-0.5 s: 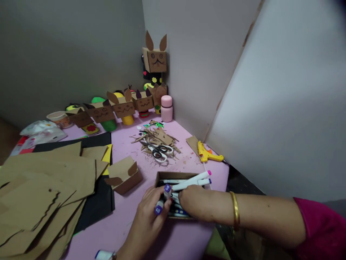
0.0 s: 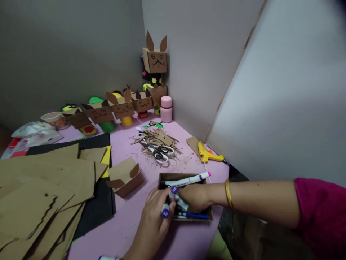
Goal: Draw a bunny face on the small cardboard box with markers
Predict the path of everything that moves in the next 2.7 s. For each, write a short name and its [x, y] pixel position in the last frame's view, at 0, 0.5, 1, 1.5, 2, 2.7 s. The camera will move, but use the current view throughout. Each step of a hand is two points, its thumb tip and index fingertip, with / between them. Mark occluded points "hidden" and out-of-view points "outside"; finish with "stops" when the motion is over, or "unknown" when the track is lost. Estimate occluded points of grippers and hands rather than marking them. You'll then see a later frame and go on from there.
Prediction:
pair of purple-capped markers: [170, 201] [170, 199] [169, 201] [177, 199] [195, 200] [196, 202]
bunch of white markers: [183, 196] [184, 199] [185, 198] [190, 187] [191, 186] [192, 185]
left hand: [173, 201]/[178, 195] [173, 201]/[177, 193] [172, 202]/[176, 194] [178, 201]/[184, 194] [177, 200]/[183, 184] [164, 219]/[167, 192]
right hand: [188, 210]/[184, 204] [189, 215]/[186, 214] [185, 215]/[186, 216] [209, 195]/[203, 192] [207, 195]/[200, 187] [208, 190]/[203, 183]

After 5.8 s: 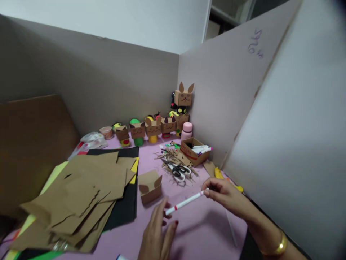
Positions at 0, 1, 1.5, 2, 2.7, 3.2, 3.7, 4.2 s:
white marker with red band: [185, 202] [203, 139] hidden hidden hidden hidden hidden hidden
white marker with orange tip: hidden hidden hidden [192, 201] [223, 205] [199, 211] [201, 215] [192, 217]
right hand: [202, 188]/[204, 191] [203, 135]/[204, 134] [204, 146]/[204, 144] [208, 181]/[210, 188] [211, 196]/[213, 208] [196, 202]/[196, 210] [193, 208]/[192, 214] [181, 216]/[182, 217]

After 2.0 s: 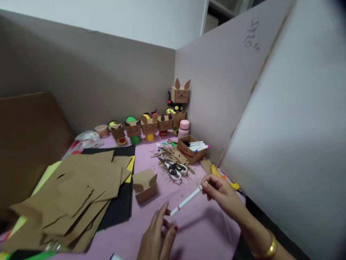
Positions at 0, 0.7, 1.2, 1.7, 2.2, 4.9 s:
white marker with orange tip: [187, 200] [218, 204] [194, 210] [196, 214] [187, 216] [198, 178]
left hand: [174, 228]/[176, 214] [154, 247]/outside [149, 250]/[151, 257] [126, 241]/[126, 246] [131, 242]/[130, 253] unknown
right hand: [203, 180]/[205, 186] [206, 194]/[208, 207] [191, 201]/[191, 209] [187, 207]/[187, 213] [176, 215]/[178, 216] [194, 174]/[194, 176]

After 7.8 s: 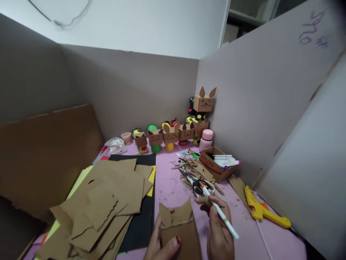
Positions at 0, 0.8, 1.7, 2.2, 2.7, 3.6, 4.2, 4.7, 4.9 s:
white marker with orange tip: [220, 212] [211, 221] [225, 218] hidden hidden [223, 241] [223, 239] [226, 239] [228, 236]
right hand: [213, 209]/[208, 200] [195, 222]/[199, 210] [219, 216]/[213, 206] unknown

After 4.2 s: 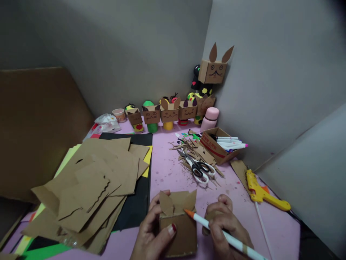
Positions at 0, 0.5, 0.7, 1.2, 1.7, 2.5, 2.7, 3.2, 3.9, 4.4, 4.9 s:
white marker with orange tip: [224, 235] [229, 233] [231, 231] [234, 225] [234, 231] [230, 229] [234, 224] [232, 233] [230, 228] [234, 221] hidden
right hand: [213, 222]/[212, 241] [213, 220]/[212, 234] [214, 218]/[213, 229] [220, 211]/[216, 220] [221, 218]/[216, 231] [213, 216]/[212, 225] [217, 212]/[214, 221] [216, 218]/[214, 233] [215, 216]/[213, 228] [221, 210]/[216, 218] unknown

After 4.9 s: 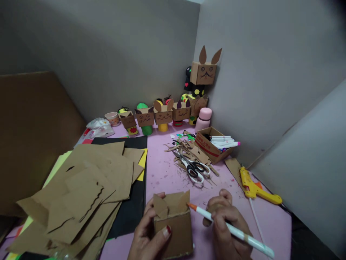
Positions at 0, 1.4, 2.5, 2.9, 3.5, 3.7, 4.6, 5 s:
small cardboard box with ears: [173, 226] [173, 225] [173, 224] [172, 224] [170, 224] [170, 226] [172, 239] [172, 245]
white marker with orange tip: hidden [232, 227] [228, 218] [231, 222] [225, 223] [215, 227] [235, 210] [221, 213]
left hand: [169, 224]/[165, 211] [168, 224]/[166, 210] [168, 222]/[165, 209] [167, 222]/[165, 209] [165, 223]/[164, 205] [167, 225]/[166, 209] [165, 235]/[167, 215] [167, 248]/[170, 224]

